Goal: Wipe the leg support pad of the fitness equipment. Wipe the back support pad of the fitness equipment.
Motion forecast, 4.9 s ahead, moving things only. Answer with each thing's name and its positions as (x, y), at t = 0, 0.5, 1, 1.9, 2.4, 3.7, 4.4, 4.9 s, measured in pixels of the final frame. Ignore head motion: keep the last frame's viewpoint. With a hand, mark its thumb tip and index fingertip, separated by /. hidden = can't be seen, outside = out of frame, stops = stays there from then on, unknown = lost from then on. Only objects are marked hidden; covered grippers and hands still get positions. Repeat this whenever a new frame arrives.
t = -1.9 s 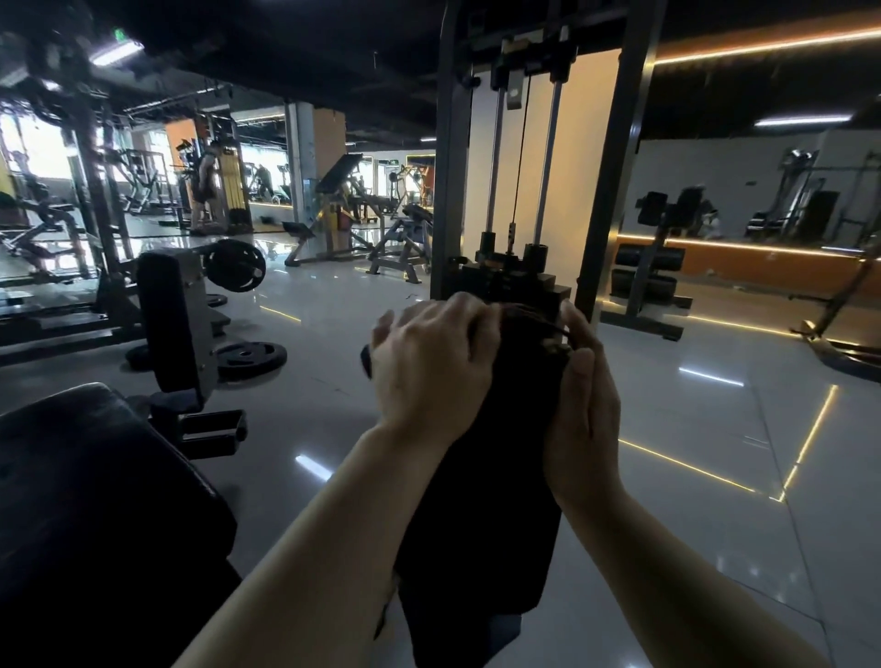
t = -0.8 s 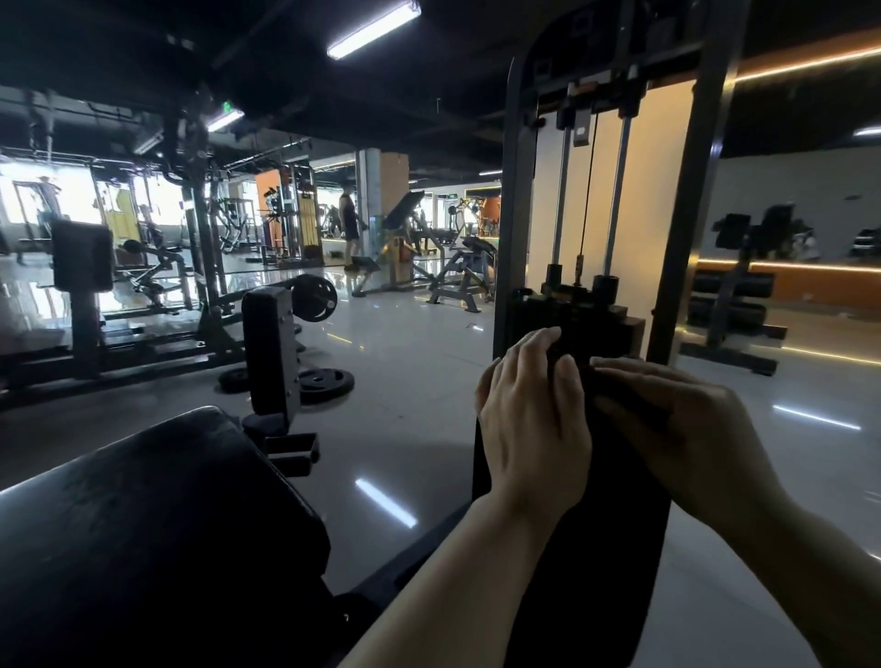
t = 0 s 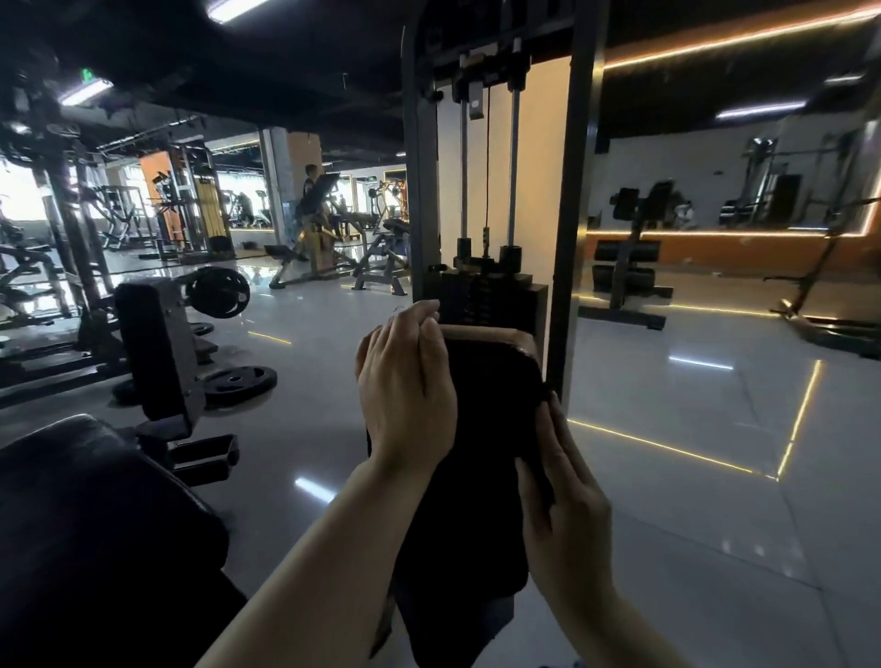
dark brown cleaning cloth: (538, 448) (564, 525) (552, 348) hidden hidden hidden hidden hidden
left hand: (422, 317)/(437, 305) (423, 333)/(449, 334) (422, 330)/(448, 340) outside unknown
right hand: (527, 452)/(547, 390) (556, 506)/(567, 451) (581, 300)/(567, 304) unknown

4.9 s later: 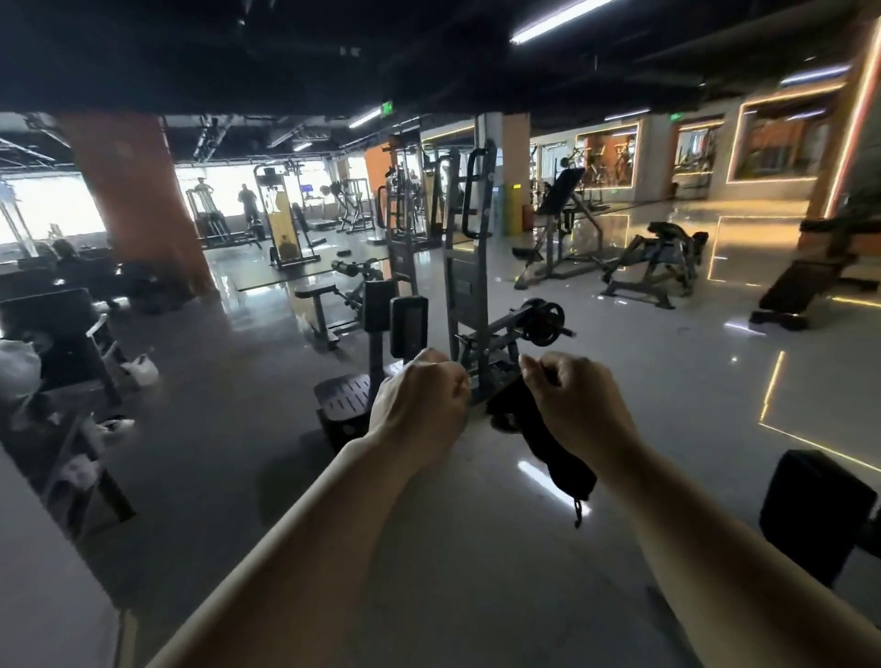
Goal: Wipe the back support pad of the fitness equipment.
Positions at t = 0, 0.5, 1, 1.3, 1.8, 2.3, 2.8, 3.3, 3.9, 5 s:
dark brown cleaning cloth: (544, 441) (573, 315) (596, 296) (645, 308) (765, 332) (832, 413) (822, 435) (837, 464) (823, 470) (848, 491)
left hand: (463, 374)/(466, 392) (535, 284)/(532, 296) (581, 272)/(586, 276) (650, 287)/(651, 296) (763, 322)/(764, 333) (797, 407)/(805, 414) (804, 467)/(830, 444) (802, 473)/(824, 443) (805, 485)/(826, 446) (803, 460)/(812, 444)
right hand: (524, 354)/(546, 396) (566, 269)/(577, 291) (596, 258)/(600, 279) (651, 270)/(656, 292) (778, 314)/(780, 330) (864, 393)/(856, 404) (828, 423)/(840, 428) (832, 459)/(855, 467) (828, 455)/(850, 457) (810, 446)/(830, 444)

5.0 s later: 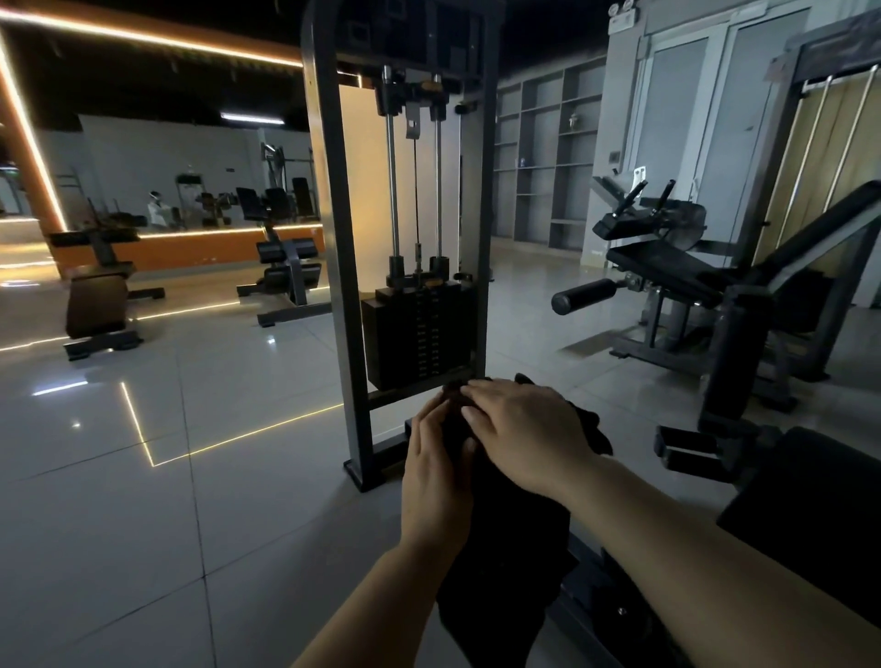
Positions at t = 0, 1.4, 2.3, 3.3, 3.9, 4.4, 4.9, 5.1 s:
dark brown cleaning cloth: (578, 420) (483, 414) (500, 406) (548, 432) (564, 463) (556, 532) (551, 416) (556, 494)
left hand: (475, 431)/(456, 390) (471, 436)/(453, 393) (470, 434)/(462, 405) (484, 424)/(484, 402) stops
right hand: (464, 396)/(459, 374) (472, 391)/(464, 383) (503, 405)/(500, 385) (532, 459)/(559, 413) (552, 471)/(576, 428) (523, 551)/(564, 502) (542, 434)/(557, 394) (525, 518)/(551, 476)

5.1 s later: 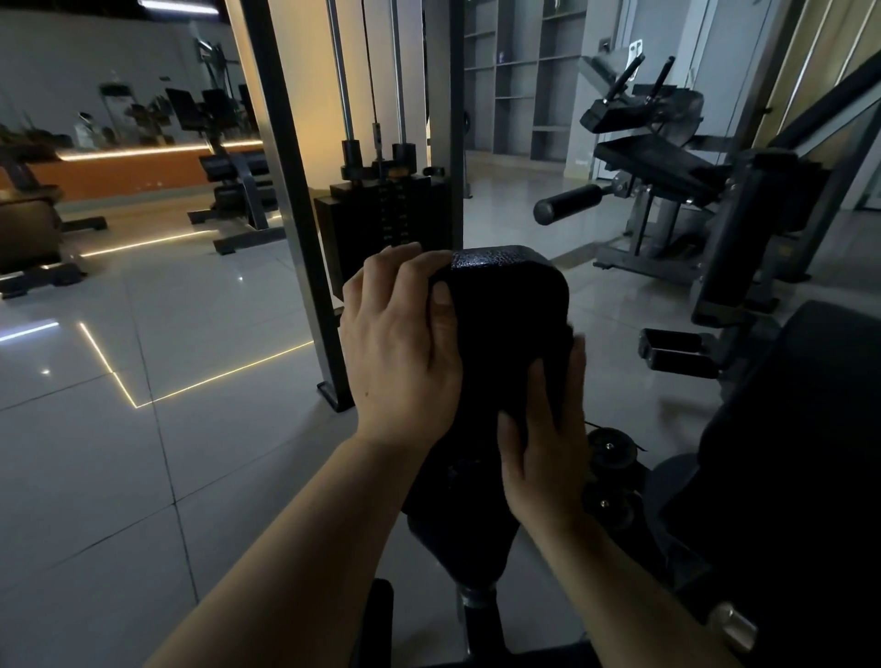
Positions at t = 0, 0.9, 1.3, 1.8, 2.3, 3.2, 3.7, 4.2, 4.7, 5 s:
dark brown cleaning cloth: (544, 372) (535, 449) (543, 272) (527, 461) (547, 296) (514, 464) (480, 409) (440, 346) (445, 425) (453, 290)
left hand: (436, 278)/(443, 257) (435, 280)/(441, 257) (437, 281)/(442, 256) (430, 281)/(441, 258) (427, 280)/(442, 255) (448, 417)/(458, 368) unknown
right hand: (505, 405)/(538, 349) (490, 489)/(497, 447) (510, 303)/(518, 249) (501, 487)/(470, 455) (477, 343)/(505, 272) (450, 493)/(461, 427) outside/(841, 342) (522, 251)/(529, 199) (519, 308)/(538, 248) (546, 298)/(535, 247)

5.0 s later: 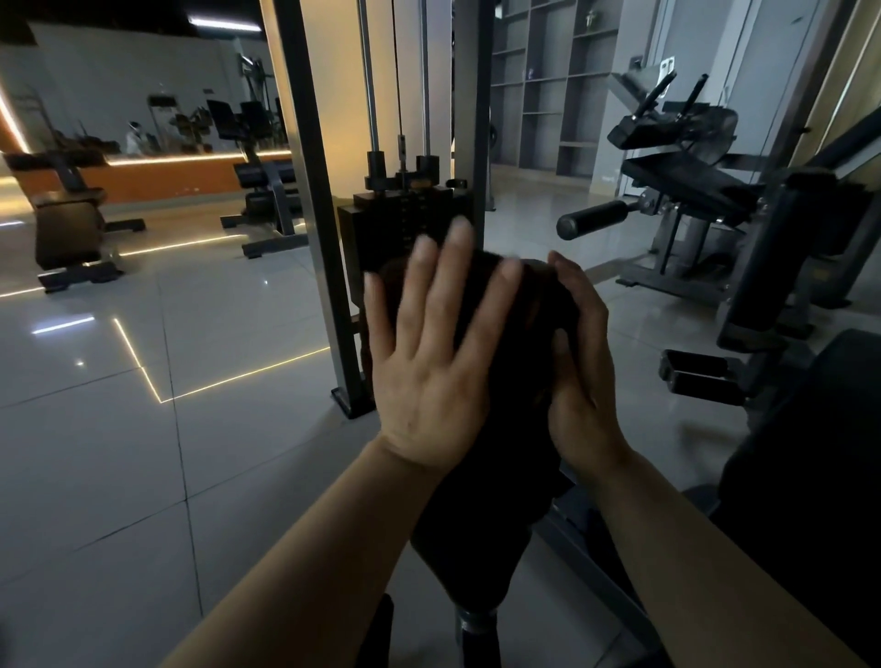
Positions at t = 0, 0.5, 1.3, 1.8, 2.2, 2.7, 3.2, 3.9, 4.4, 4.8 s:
dark brown cleaning cloth: (461, 303) (440, 415) (429, 439) (434, 352) (435, 451) (433, 386) (417, 325) (396, 414) (423, 340) (417, 458)
left hand: (508, 313)/(488, 247) (500, 444)/(507, 387) (505, 484)/(470, 414) (500, 381)/(497, 326) (502, 479)/(489, 416) (454, 399)/(405, 348) (434, 331)/(381, 269) (416, 429)/(371, 366) (470, 362)/(394, 298) (468, 447)/(377, 393)
right hand: (557, 315)/(548, 262) (523, 325)/(556, 263) (562, 314)/(557, 266) (546, 332)/(557, 269) (534, 324)/(556, 268) (549, 317)/(557, 269) (542, 320)/(563, 268) (545, 320)/(565, 270) stops

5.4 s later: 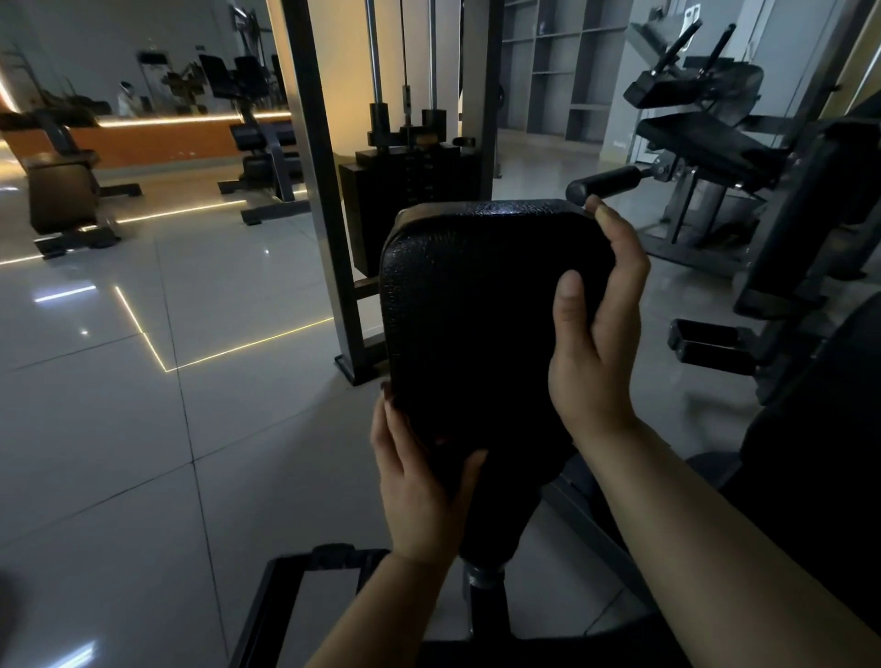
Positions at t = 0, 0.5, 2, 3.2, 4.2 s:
dark brown cleaning cloth: (434, 448) (403, 253) (391, 410) (544, 242) (551, 448)
left hand: (492, 439)/(394, 378) (447, 247)/(358, 205) (411, 411)/(408, 386) (393, 153)/(400, 122) (512, 211)/(515, 185)
right hand: (567, 270)/(594, 220) (569, 270)/(601, 217) (567, 272)/(602, 216) (427, 219)/(423, 190) (546, 411)/(578, 364)

